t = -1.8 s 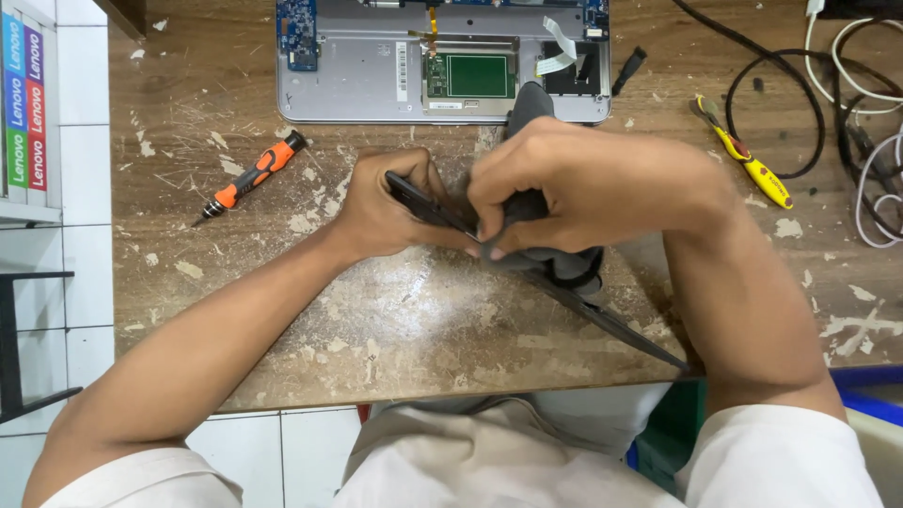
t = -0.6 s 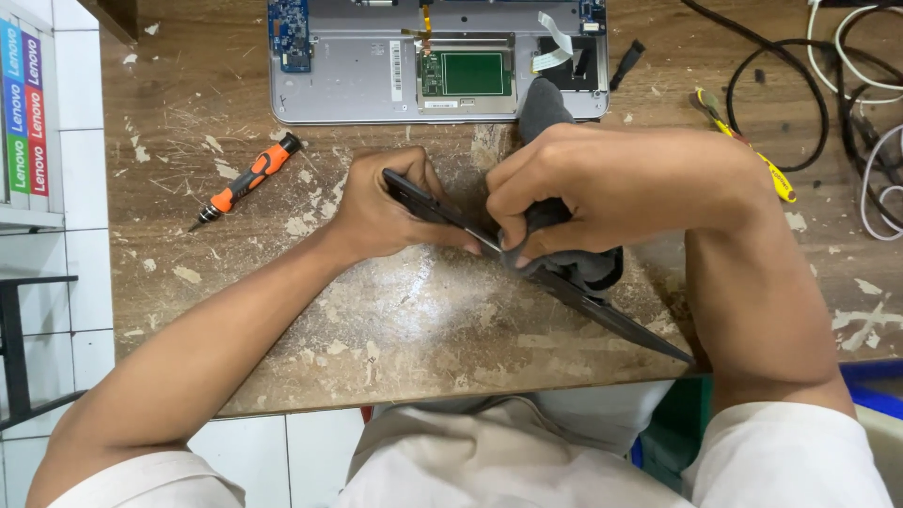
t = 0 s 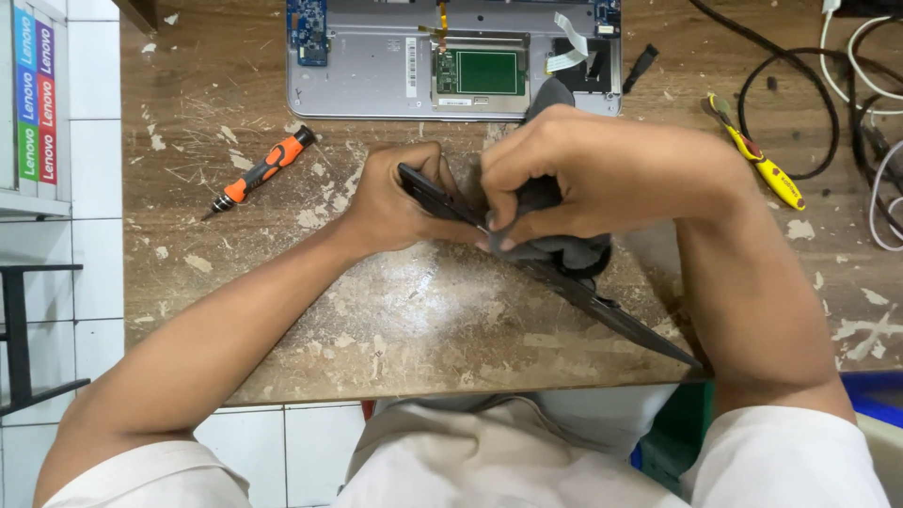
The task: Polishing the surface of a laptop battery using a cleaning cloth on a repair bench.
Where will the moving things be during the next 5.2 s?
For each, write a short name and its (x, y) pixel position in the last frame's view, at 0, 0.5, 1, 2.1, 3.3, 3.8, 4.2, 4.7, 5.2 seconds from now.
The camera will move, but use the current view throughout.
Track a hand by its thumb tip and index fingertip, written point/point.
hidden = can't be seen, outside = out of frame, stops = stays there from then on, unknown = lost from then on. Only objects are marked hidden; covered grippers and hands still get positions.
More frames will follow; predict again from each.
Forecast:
gray cleaning cloth: (546, 202) (521, 189) (516, 188) (507, 192) (565, 209) (507, 180) (475, 162) stops
left hand: (480, 234)/(441, 206) (479, 228)/(436, 203) (480, 240)/(436, 203) (483, 243)/(432, 200) (487, 234)/(440, 204) (488, 239)/(443, 198) (496, 244)/(485, 183) (492, 248)/(481, 190) (494, 252)/(487, 193)
right hand: (495, 248)/(507, 227) (467, 224)/(491, 208) (460, 224)/(480, 205) (446, 197)/(471, 185) (520, 258)/(541, 239) (446, 186)/(472, 176) (412, 165)/(439, 152) (414, 182)/(441, 160) (411, 189)/(435, 172)

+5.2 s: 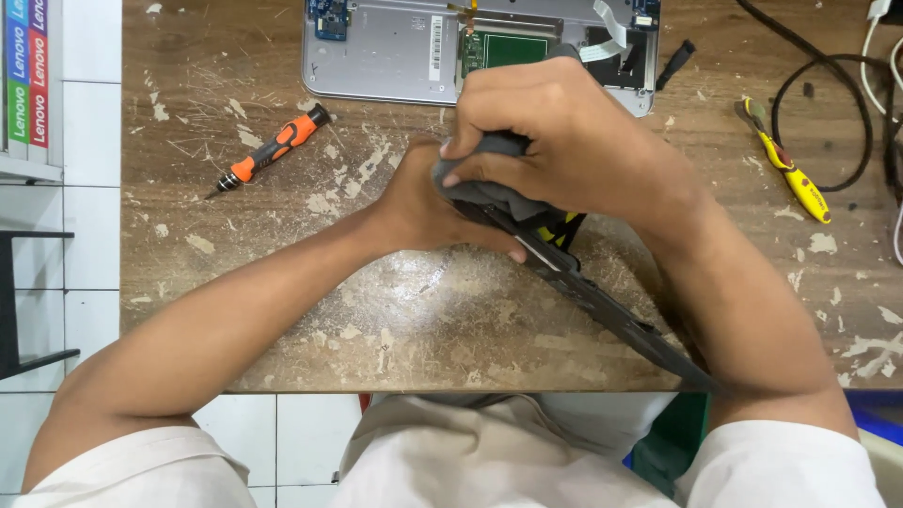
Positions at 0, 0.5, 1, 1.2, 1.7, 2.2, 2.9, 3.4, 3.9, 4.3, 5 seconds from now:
black laptop battery: (577, 288) (577, 290) (584, 290) (583, 290) (583, 289) (579, 289) (553, 238) (460, 248) (402, 274) stops
gray cleaning cloth: (508, 162) (523, 170) (541, 177) (523, 165) (540, 173) (508, 161) (597, 134) (571, 176) (559, 178) (550, 187) (551, 197)
left hand: (515, 251)/(513, 189) (517, 248)/(512, 195) (520, 255)/(521, 183) (519, 251)/(513, 190) (518, 253)/(514, 193) (520, 249)/(518, 168) (500, 181)/(482, 121) (471, 99)/(458, 118) (500, 234)/(495, 187) (492, 236)/(489, 186) (493, 247)/(490, 194)
right hand: (438, 181)/(466, 165) (458, 190)/(483, 171) (479, 192)/(507, 180) (453, 175)/(486, 161) (477, 193)/(507, 179) (441, 152)/(478, 141) (551, 111)/(574, 113) (525, 175)/(532, 179) (545, 202)/(540, 191) (552, 230)/(541, 218) (529, 209)/(530, 192)

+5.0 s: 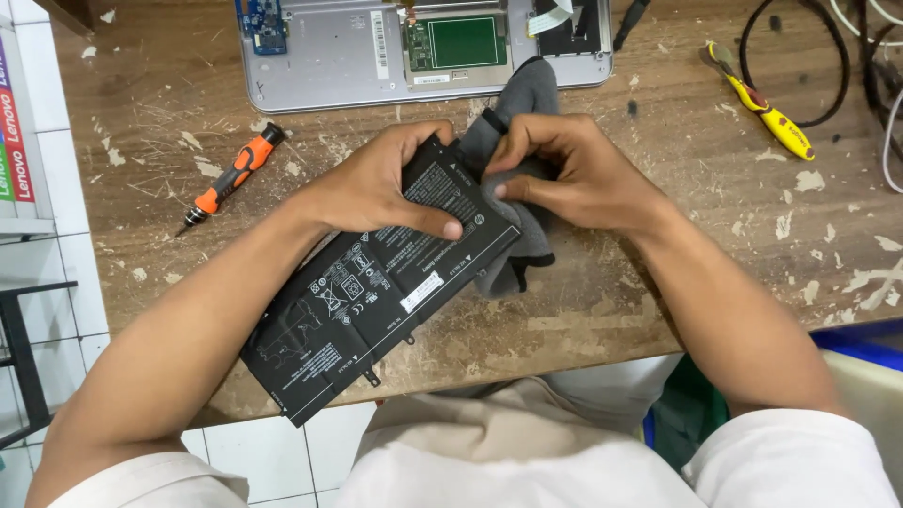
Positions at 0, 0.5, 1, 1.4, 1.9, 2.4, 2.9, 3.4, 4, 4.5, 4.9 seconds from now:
gray cleaning cloth: (518, 179) (516, 172) (513, 171) (513, 172) (512, 169) (522, 190) (531, 192) (526, 186) (513, 180) stops
left hand: (466, 240)/(455, 186) (477, 249)/(469, 186) (472, 247)/(465, 189) (475, 248)/(466, 189) (473, 253)/(468, 191) (474, 251)/(462, 191) (468, 254)/(456, 193) (474, 260)/(469, 197) (470, 263)/(489, 195) (472, 260)/(493, 196) (477, 215)/(458, 152)
right hand: (497, 195)/(496, 177) (479, 184)/(484, 169) (474, 175)/(477, 160) (478, 176)/(484, 162) (477, 177)/(482, 167) (508, 220)/(511, 210) (523, 239)/(519, 230) (485, 192)/(490, 176) (478, 174)/(486, 168) (483, 179)/(501, 166) (481, 182)/(481, 164)

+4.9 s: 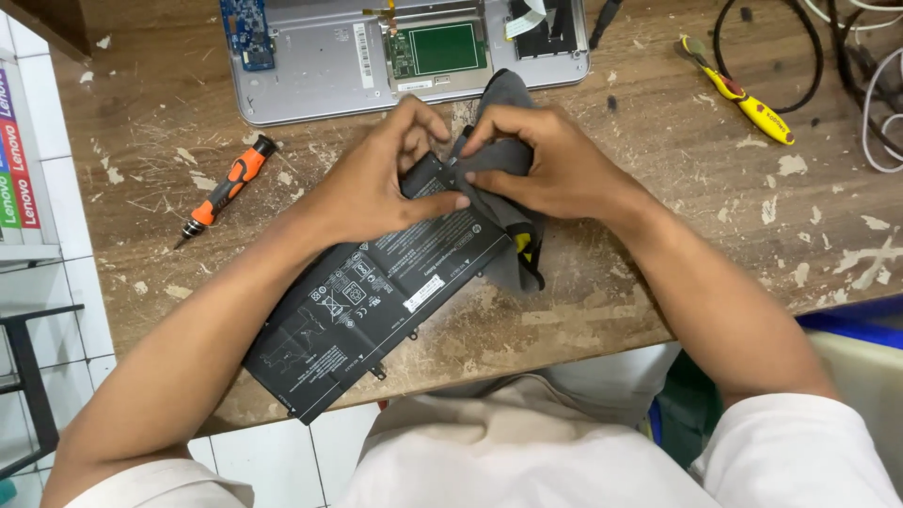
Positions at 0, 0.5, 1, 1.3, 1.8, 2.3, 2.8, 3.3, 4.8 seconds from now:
black laptop battery: (377, 286) (385, 285) (385, 285) (385, 285) (385, 285) (385, 285) (392, 272) stops
gray cleaning cloth: (502, 172) (503, 176) (506, 177) (501, 171) (513, 166) (504, 169) (518, 164) (521, 161) (512, 150)
left hand: (466, 211)/(445, 151) (477, 251)/(488, 216) outside outside outside outside (442, 157)/(429, 123) (451, 201)/(455, 189) (466, 222)/(471, 193)
right hand: (469, 179)/(467, 161) (467, 177)/(458, 155) (470, 173)/(461, 147) (470, 170)/(460, 146) (473, 167)/(468, 149) (471, 168)/(472, 148) (487, 162)/(490, 137) (489, 150)/(486, 132) (484, 160)/(484, 139)

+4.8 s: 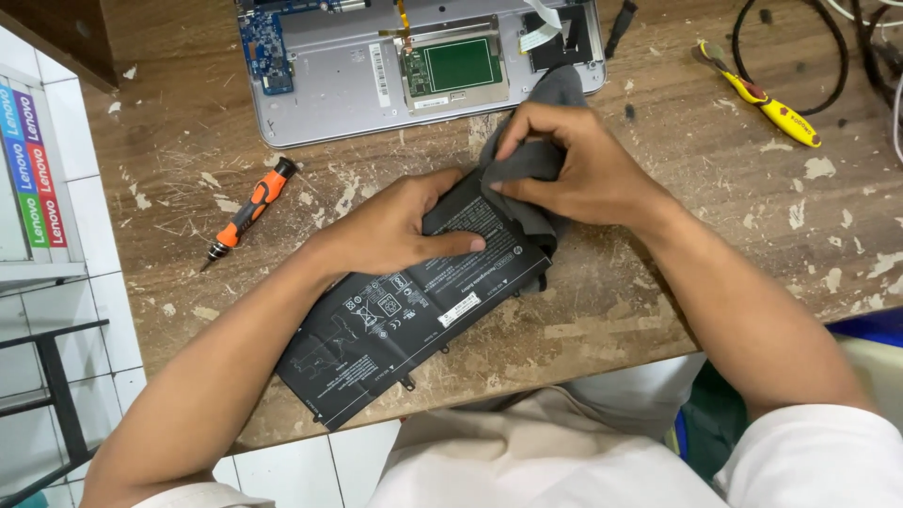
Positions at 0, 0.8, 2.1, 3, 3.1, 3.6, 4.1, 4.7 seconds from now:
black laptop battery: (409, 295) (410, 298) (409, 296) (404, 287) (406, 285) (413, 274) (410, 278) (410, 284)
left hand: (485, 246)/(489, 216) (486, 250)/(487, 220) (488, 248)/(487, 220) (478, 233)/(484, 200) (472, 233)/(485, 196) (482, 234)/(494, 181) (490, 246)/(491, 197) (492, 257)/(492, 206)
right hand: (501, 182)/(501, 162) (507, 184)/(512, 177) (506, 198)/(507, 185) (499, 193)/(499, 168) (492, 178)/(502, 157) (498, 165)/(514, 142) (515, 195)/(515, 174) (499, 174)/(505, 151)

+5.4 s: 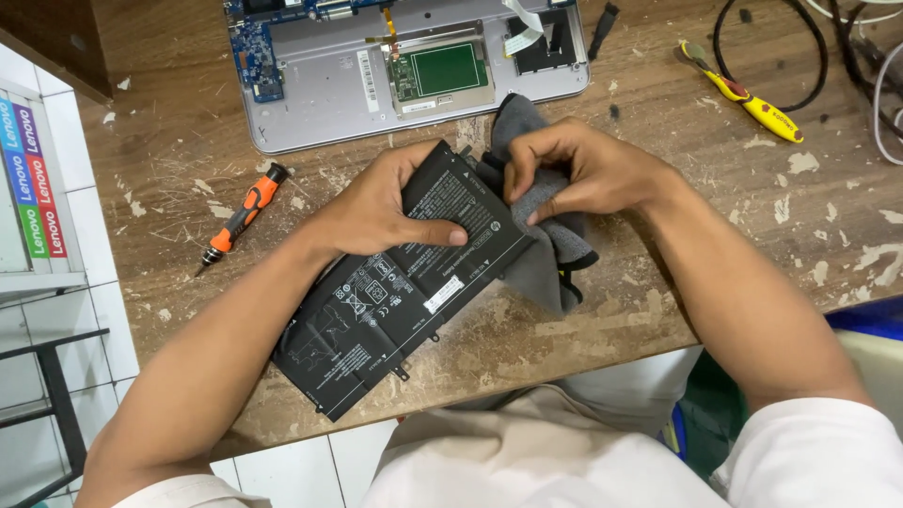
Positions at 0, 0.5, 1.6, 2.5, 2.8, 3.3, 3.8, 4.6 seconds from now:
gray cleaning cloth: (540, 200) (520, 190) (520, 184) (517, 184) (517, 180) (516, 179) (516, 182) (519, 189)
left hand: (473, 241)/(473, 195) (477, 262)/(480, 213) (478, 252)/(478, 205) (475, 258)/(477, 208) (468, 249)/(480, 193) (478, 255)/(477, 208) stops
right hand: (523, 227)/(516, 204) (493, 197)/(495, 172) (491, 181)/(491, 160) (487, 181)/(495, 159) (485, 176)/(502, 160) (484, 174)/(493, 154) (488, 182)/(494, 161) (491, 189)/(495, 169)

